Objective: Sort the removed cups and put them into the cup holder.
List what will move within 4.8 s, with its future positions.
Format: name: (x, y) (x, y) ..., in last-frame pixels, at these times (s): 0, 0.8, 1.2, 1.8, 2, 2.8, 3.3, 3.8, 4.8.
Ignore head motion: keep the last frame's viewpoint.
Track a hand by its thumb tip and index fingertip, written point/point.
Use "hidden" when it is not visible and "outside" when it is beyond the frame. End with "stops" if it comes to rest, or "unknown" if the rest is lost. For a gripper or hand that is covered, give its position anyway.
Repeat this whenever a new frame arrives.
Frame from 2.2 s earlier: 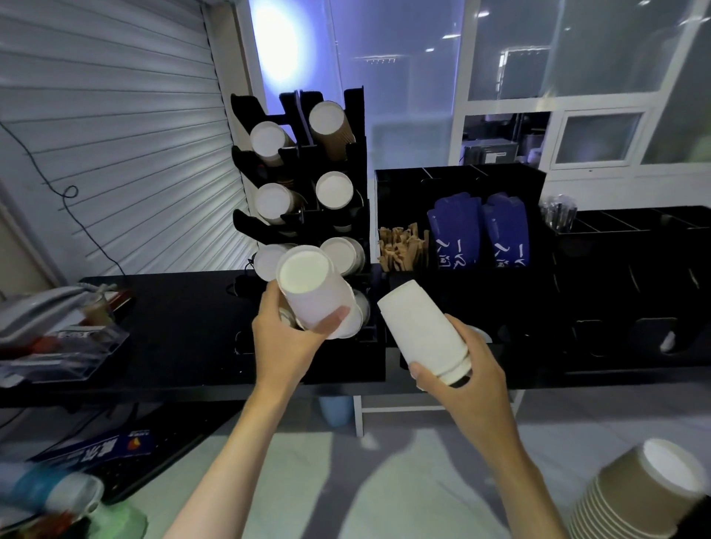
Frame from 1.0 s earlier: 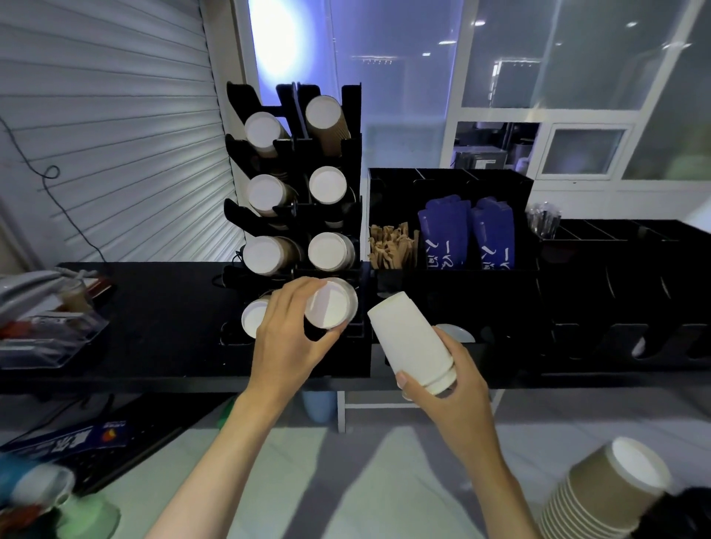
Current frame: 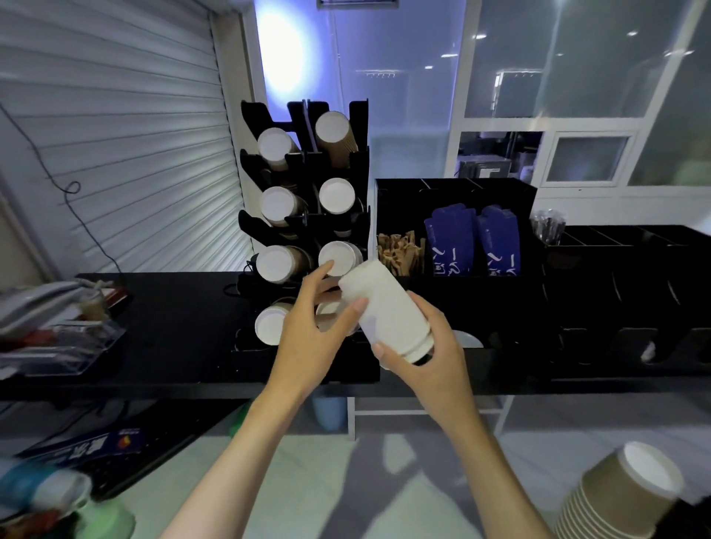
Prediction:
white paper cup stack: (386, 310) (319, 244) (337, 253) stops
brown paper cup stack: (635, 482) (635, 482) (635, 482) (635, 482) (635, 482) (632, 487) (631, 478) (629, 467) (336, 400)
left hand: (360, 299)/(339, 264) (331, 261)/(292, 215) (341, 273)/(320, 225) (349, 266)/(329, 228) (350, 285)/(337, 246) (487, 517)/(490, 490) (596, 529)/(577, 487) (640, 501)/(564, 460) (374, 421)/(338, 390)
right hand: (375, 346)/(407, 293) (373, 341)/(370, 314) (374, 343)/(368, 317) (376, 346)/(370, 315) (376, 356)/(375, 317) (606, 466)/(615, 436) unknown

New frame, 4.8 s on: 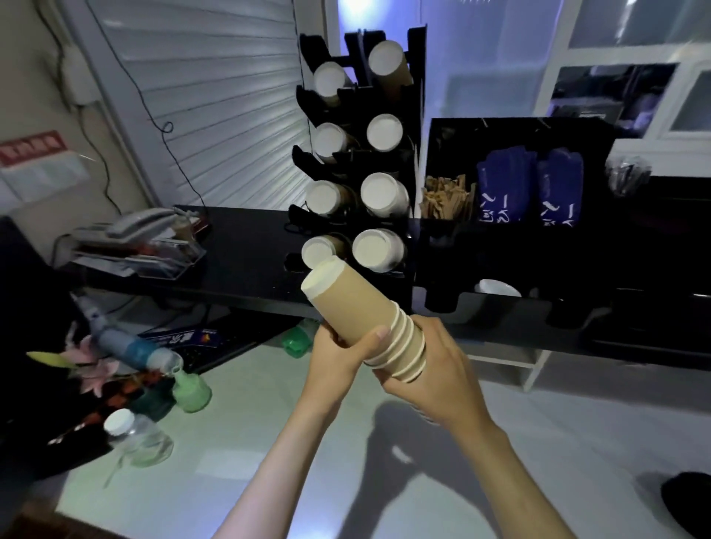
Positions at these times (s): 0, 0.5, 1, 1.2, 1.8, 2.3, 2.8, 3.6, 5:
brown paper cup stack: (350, 303) (259, 229) (309, 244) (307, 244) (319, 243) (310, 244) stops
brown paper cup stack: hidden (381, 288) (398, 280) (400, 276) (393, 279) (376, 278) (343, 254) (274, 171) (321, 186)
brown paper cup stack: hidden hidden hidden hidden hidden hidden hidden (377, 263) (407, 255)
left hand: (386, 333)/(364, 310) (294, 236)/(261, 226) (334, 264)/(298, 235) (329, 262)/(274, 223) (332, 257)/(304, 225) (327, 262)/(303, 224) (374, 278)/(362, 258) (288, 161)/(273, 164) (327, 189)/(310, 149)
right hand: (377, 376)/(399, 327) (372, 328)/(396, 303) (387, 316)/(413, 297) (386, 316)/(415, 294) (380, 320)/(408, 296) (366, 318)/(394, 289) (343, 317)/(389, 242) (362, 294)/(392, 248) (388, 278)/(417, 242)

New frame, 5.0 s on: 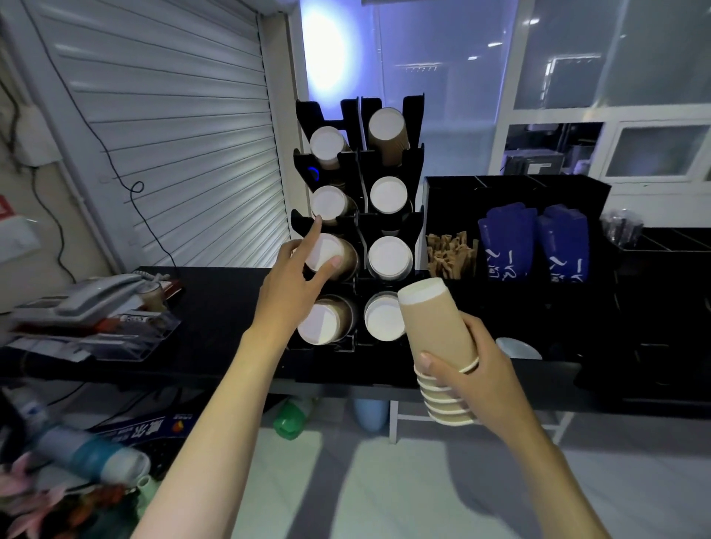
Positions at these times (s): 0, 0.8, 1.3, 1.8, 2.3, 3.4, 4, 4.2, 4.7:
brown paper cup stack: (437, 330) (376, 301) (351, 293) (273, 182) (317, 185) (329, 198) stops
brown paper cup stack: hidden hidden hidden (403, 265) (420, 254) (415, 240) (338, 143) (312, 102) (323, 114)
left hand: (334, 257)/(313, 215) (401, 317)/(385, 299) (379, 312)/(360, 300) (284, 180)/(258, 175) (335, 204)/(297, 148) (339, 190)/(317, 154) (349, 147)/(290, 93) (327, 112)/(263, 69) (339, 138)/(300, 79)
right hand: (419, 359)/(444, 315) (428, 316)/(436, 273) (386, 367)/(413, 323) (392, 308)/(429, 260) (414, 290)/(456, 237) (411, 273)/(447, 228) (412, 212)/(414, 194) (426, 216)/(420, 197) (428, 218)/(421, 196)

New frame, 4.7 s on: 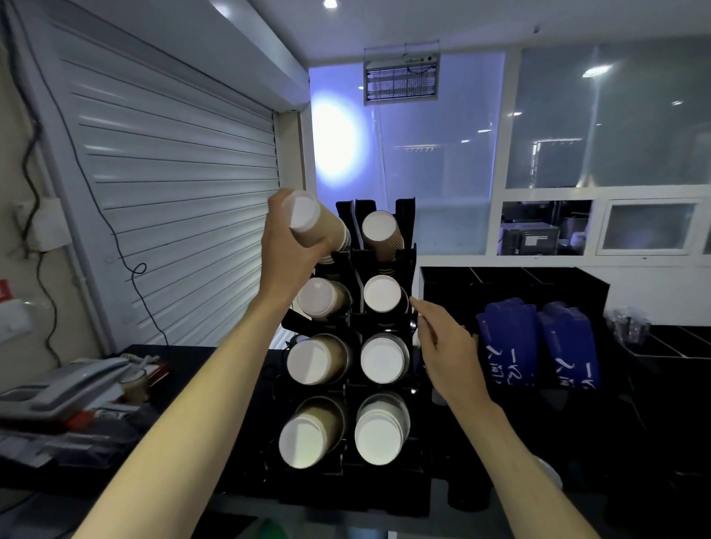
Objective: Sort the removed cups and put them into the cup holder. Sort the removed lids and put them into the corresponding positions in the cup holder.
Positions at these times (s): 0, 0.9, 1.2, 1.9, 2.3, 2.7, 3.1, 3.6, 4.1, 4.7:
brown paper cup stack: (317, 222) (325, 231) (328, 236) (328, 236) hidden hidden hidden hidden hidden hidden
left hand: (332, 242)/(295, 192) (336, 232)/(317, 213) (339, 246)/(313, 207) outside/(472, 532) outside outside outside outside outside outside
right hand: (423, 320)/(414, 297) (424, 327)/(415, 299) (415, 329)/(420, 293) outside outside outside outside outside outside outside

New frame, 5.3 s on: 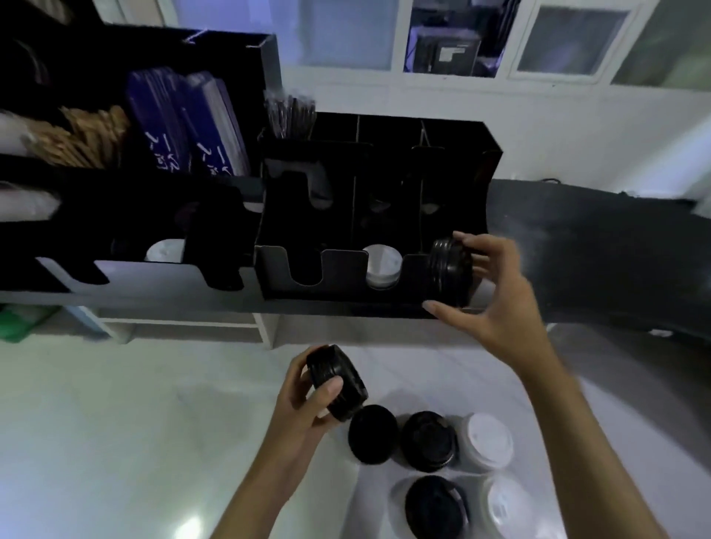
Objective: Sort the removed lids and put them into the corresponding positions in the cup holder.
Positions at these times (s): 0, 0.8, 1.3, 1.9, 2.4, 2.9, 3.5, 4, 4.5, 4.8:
black lid stack: (450, 272) (444, 258) (442, 271) (449, 276) stops
black lid stack: (337, 381) (375, 358) (362, 361) (316, 369) (302, 317) (297, 215) (306, 254) (307, 259) (305, 266) (305, 266)
left hand: (343, 387)/(334, 353) (396, 366)/(366, 335) (375, 364)/(358, 335) (325, 376)/(314, 335) (267, 309)/(247, 254) (264, 296)/(258, 236) (269, 299)/(259, 238) (267, 300)/(259, 238) (258, 303)/(252, 244) (264, 378)/(274, 340)
right hand: (428, 309)/(461, 246) (440, 282)/(445, 240) (438, 285)/(438, 269) (341, 386)/(343, 341) (288, 348)/(328, 325) (292, 253)/(309, 217) (299, 275)/(305, 238) (308, 278)/(310, 251) (303, 262)/(310, 249) (357, 349)/(356, 351)

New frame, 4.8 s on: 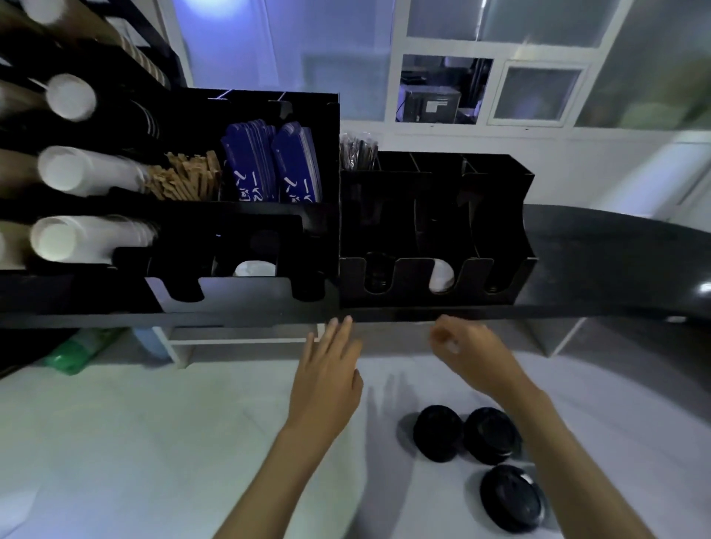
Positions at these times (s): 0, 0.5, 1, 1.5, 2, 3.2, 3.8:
black lid stack: (439, 432) (428, 433) (427, 436) (431, 446) (444, 416) (304, 269) (308, 267)
black lid stack: hidden hidden hidden (413, 446) (423, 418) (229, 360) (221, 342)
left hand: (352, 376)/(357, 342) (343, 472)/(349, 429) (426, 476)/(398, 388) (440, 486)/(416, 407) (456, 449)/(422, 384) (251, 382)/(223, 330) (241, 360)/(215, 316)
right hand: (435, 343)/(436, 343) (425, 459)/(418, 421) (410, 440)/(410, 401) (427, 461)/(430, 397) (441, 427)/(435, 381) (282, 302)/(307, 244) (302, 296)/(316, 268)

